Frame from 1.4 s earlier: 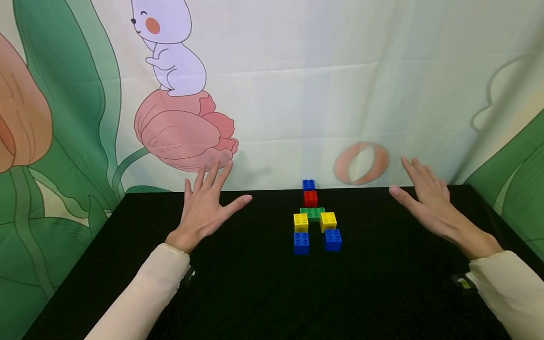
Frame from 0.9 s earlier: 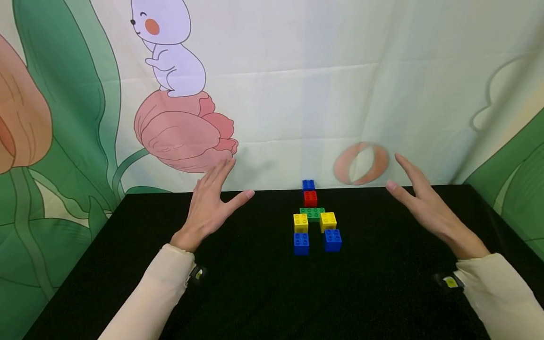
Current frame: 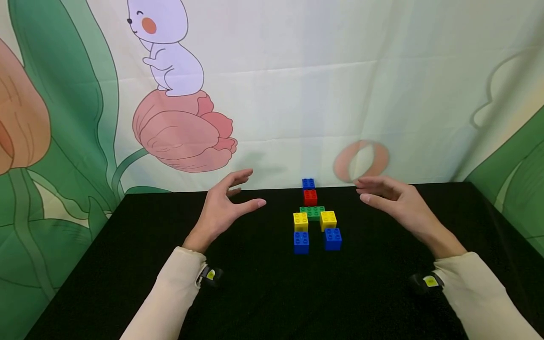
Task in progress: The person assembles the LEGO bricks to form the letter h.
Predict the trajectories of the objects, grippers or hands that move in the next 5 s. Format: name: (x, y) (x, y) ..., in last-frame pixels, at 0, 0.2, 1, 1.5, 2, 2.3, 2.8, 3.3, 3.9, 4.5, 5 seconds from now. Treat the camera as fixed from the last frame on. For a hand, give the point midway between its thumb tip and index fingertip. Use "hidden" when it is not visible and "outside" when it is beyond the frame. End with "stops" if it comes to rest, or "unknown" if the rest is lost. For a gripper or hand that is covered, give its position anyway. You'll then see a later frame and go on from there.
blue square brick: (333, 239) (333, 239) (333, 239) (333, 239) (333, 239) (333, 239) (333, 239) (333, 238) (333, 238) (331, 236) (329, 227)
left hand: (259, 184) (263, 187) (279, 204) (284, 211) (290, 221) (292, 224) (293, 228) stops
right hand: (353, 186) (349, 191) (339, 207) (335, 214) (333, 220) (333, 222) (333, 225) (333, 226) (333, 227) (333, 224) (331, 216)

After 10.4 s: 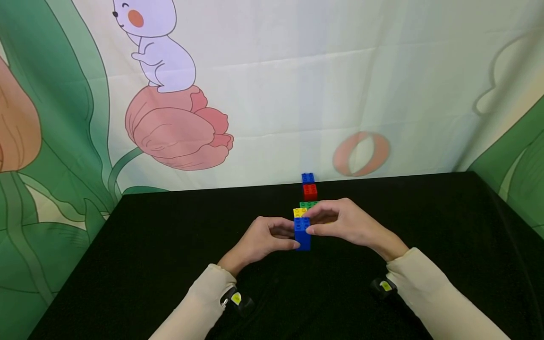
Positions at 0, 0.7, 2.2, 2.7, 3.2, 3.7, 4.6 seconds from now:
blue square brick: (303, 243) (303, 243) (287, 223) (279, 215) (273, 212) (270, 213) (268, 214)
blue square brick: (302, 229) (303, 230) (286, 207) (277, 200) (271, 197) (268, 199) (267, 200)
left hand: (296, 230) (296, 230) (281, 213) (274, 206) (269, 201) (266, 202) (264, 204)
right hand: (304, 219) (304, 219) (317, 202) (323, 200) (327, 201) (329, 203) (328, 206)

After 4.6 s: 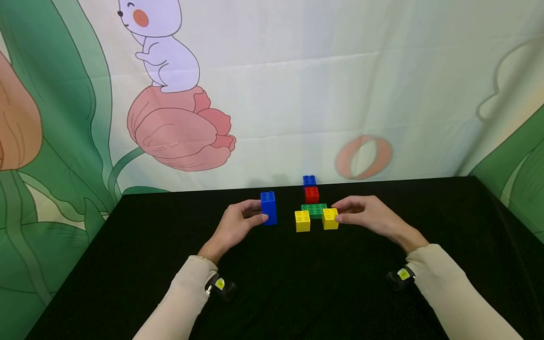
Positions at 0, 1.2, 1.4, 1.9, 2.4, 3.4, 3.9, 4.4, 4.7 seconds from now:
left hand: (266, 206) (265, 206) (266, 205) (264, 193) (276, 188) (300, 202) (300, 207) (299, 211) (299, 212)

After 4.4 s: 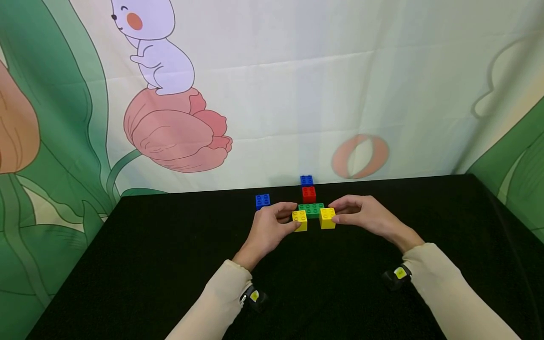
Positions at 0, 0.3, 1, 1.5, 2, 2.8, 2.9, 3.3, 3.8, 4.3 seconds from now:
yellow square brick: (300, 221) (300, 221) (306, 218) (314, 209) (319, 206) (326, 206) stops
left hand: (296, 211) (296, 212) (302, 209) (308, 200) (314, 197) (321, 198) stops

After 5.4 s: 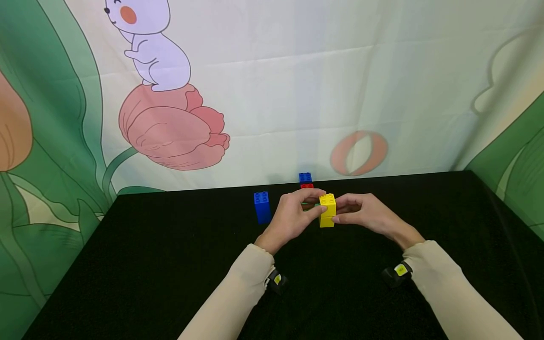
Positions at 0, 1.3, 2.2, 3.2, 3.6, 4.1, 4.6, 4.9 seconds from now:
left hand: (321, 199) (323, 200) (323, 200) (319, 194) (312, 190) (291, 180) (268, 180) (257, 184)

